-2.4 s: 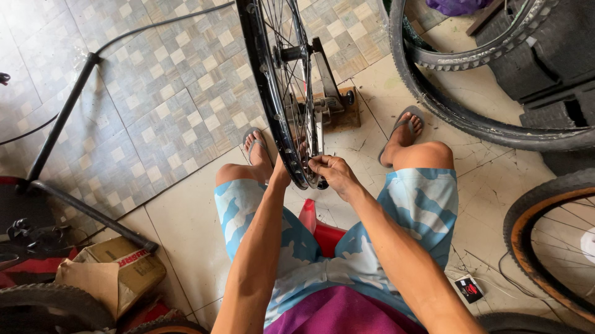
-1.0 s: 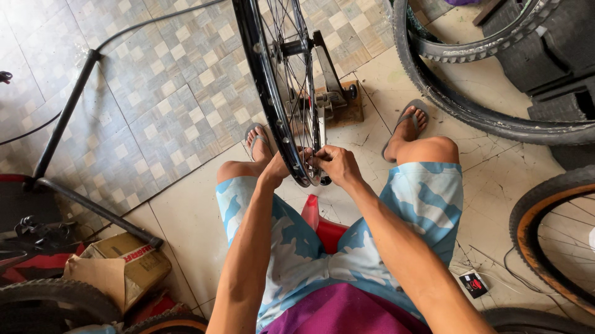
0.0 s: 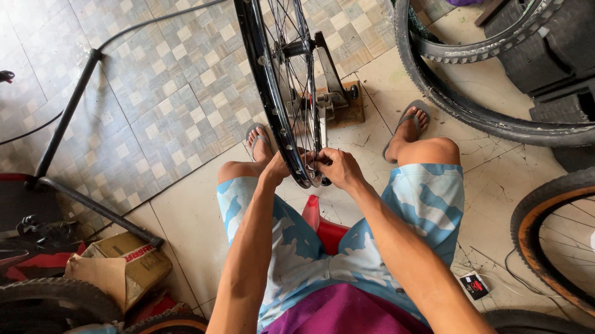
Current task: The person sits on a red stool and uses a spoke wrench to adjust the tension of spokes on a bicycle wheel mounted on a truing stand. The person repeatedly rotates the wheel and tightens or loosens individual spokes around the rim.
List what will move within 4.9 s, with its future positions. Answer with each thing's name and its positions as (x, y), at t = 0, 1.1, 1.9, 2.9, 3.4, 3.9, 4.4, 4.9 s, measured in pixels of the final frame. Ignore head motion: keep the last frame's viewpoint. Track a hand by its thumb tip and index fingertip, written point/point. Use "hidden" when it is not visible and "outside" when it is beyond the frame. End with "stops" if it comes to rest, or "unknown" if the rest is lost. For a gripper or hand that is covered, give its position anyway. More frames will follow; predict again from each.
left hand: (311, 153)/(308, 162) (317, 151)/(302, 149) (303, 139)/(305, 131) (309, 140)/(306, 138) (308, 151)/(303, 151) (312, 152)/(301, 156) (312, 149)/(300, 154) (304, 152)/(300, 152)
right hand: (312, 164)/(319, 163) (315, 167)/(320, 139) (315, 153)/(313, 157) (317, 156)/(317, 156) (316, 165)/(315, 143) (312, 164)/(315, 140) (312, 162)/(311, 141) (315, 161)/(316, 147)

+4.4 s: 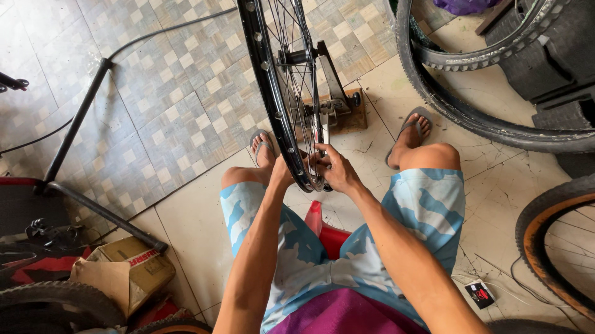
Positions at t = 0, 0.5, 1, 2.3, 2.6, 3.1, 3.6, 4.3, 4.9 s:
left hand: (314, 156)/(302, 161) (307, 158)/(303, 159) (313, 151)/(300, 164) (317, 156)/(304, 166) (315, 158)/(303, 155) (313, 155)/(305, 156) (300, 142)/(303, 149) (304, 151)/(308, 145) (308, 153)/(310, 148)
right hand: (314, 168)/(313, 148) (317, 167)/(318, 154) (317, 166)/(312, 165) (317, 168)/(318, 158) (319, 170)/(320, 146) (315, 173)/(323, 142) (316, 167)/(312, 157) (315, 160)/(314, 166) (320, 161)/(323, 162)

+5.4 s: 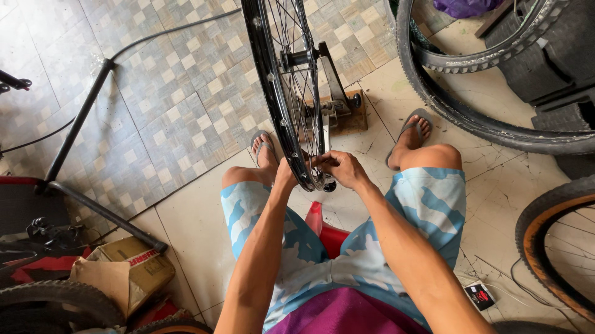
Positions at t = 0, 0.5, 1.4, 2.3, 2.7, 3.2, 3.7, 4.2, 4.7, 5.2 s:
small metal spoke wrench: (317, 163) (318, 163) (318, 163) (330, 156) (333, 155) (319, 163) stops
left hand: (316, 160)/(306, 162) (309, 157)/(313, 153) (318, 157)/(300, 168) (305, 137)/(313, 144) (304, 133)/(312, 137) (313, 150)/(306, 160) (311, 152)/(306, 162) (316, 155)/(304, 159) (316, 159)/(314, 159) (314, 154)/(306, 153)
right hand: (320, 167)/(317, 162) (318, 168)/(320, 149) (317, 171)/(319, 153) (327, 148)/(326, 150) (333, 146)/(333, 151) (321, 161)/(324, 164) (320, 164)/(321, 163) (318, 171)/(319, 155) (316, 168)/(317, 149) (317, 171)/(322, 143)

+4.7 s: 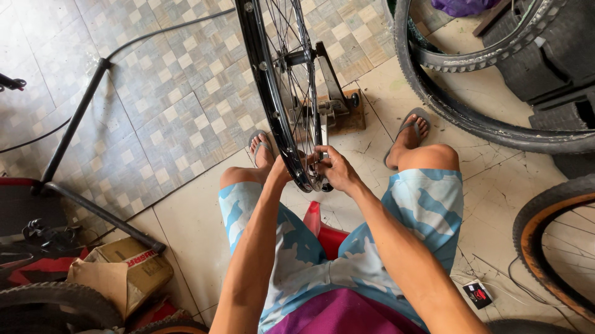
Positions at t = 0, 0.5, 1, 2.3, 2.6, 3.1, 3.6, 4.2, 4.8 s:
left hand: (313, 159)/(312, 159) (312, 154)/(303, 153) (299, 134)/(304, 145) (309, 147)/(307, 146) (314, 159)/(306, 166) (316, 155)/(303, 159) (309, 158)/(304, 161) (294, 140)/(299, 146) (306, 136)/(310, 147)
right hand: (314, 169)/(315, 149) (314, 172)/(320, 143) (314, 171)/(310, 159) (317, 164)/(321, 163) (317, 167)/(319, 165) (324, 168)/(321, 144) (314, 170)/(319, 147) (314, 168)/(312, 156) (319, 156)/(320, 158)

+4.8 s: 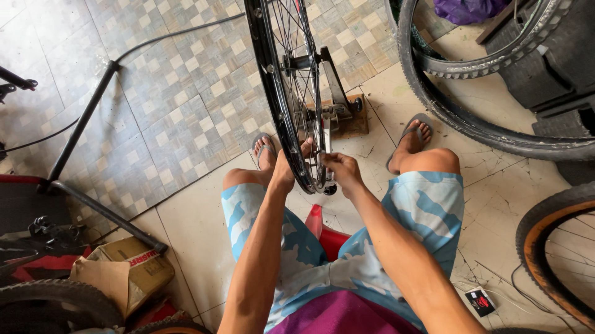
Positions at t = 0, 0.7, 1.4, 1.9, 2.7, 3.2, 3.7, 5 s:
left hand: (309, 138)/(313, 149) (294, 135)/(305, 137) (314, 154)/(309, 162) (313, 154)/(304, 166) (318, 159)/(302, 168) (315, 151)/(306, 162) (303, 145)/(304, 142) (315, 159)/(308, 169)
right hand: (322, 158)/(322, 161) (329, 155)/(334, 160) (321, 165)/(319, 162) (319, 165)/(320, 163) (319, 170)/(318, 150) stops

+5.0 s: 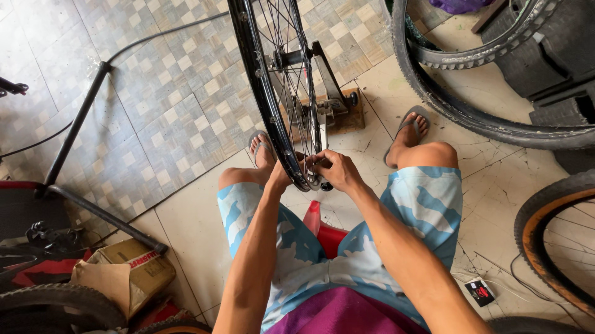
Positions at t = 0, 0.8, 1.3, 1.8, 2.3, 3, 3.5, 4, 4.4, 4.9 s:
small metal spoke wrench: (312, 164) (312, 164) (315, 165) (312, 168) (335, 157) (321, 163) (314, 165) stops
left hand: (312, 157)/(305, 168) (313, 160)/(299, 165) (309, 153)/(302, 158) (297, 137)/(306, 145) (303, 138)/(310, 141) (304, 148)/(302, 150) (308, 152)/(304, 163) (318, 156)/(302, 161) (314, 157)/(300, 167) (306, 155)/(297, 145)
right hand: (313, 168)/(315, 162) (311, 166)/(311, 145) (313, 172)/(314, 147) (314, 168)/(311, 165) (335, 142)/(335, 147) (319, 160)/(324, 163) (316, 163)/(315, 164) (323, 170)/(316, 147) (312, 171)/(314, 147) (321, 169)/(320, 142)

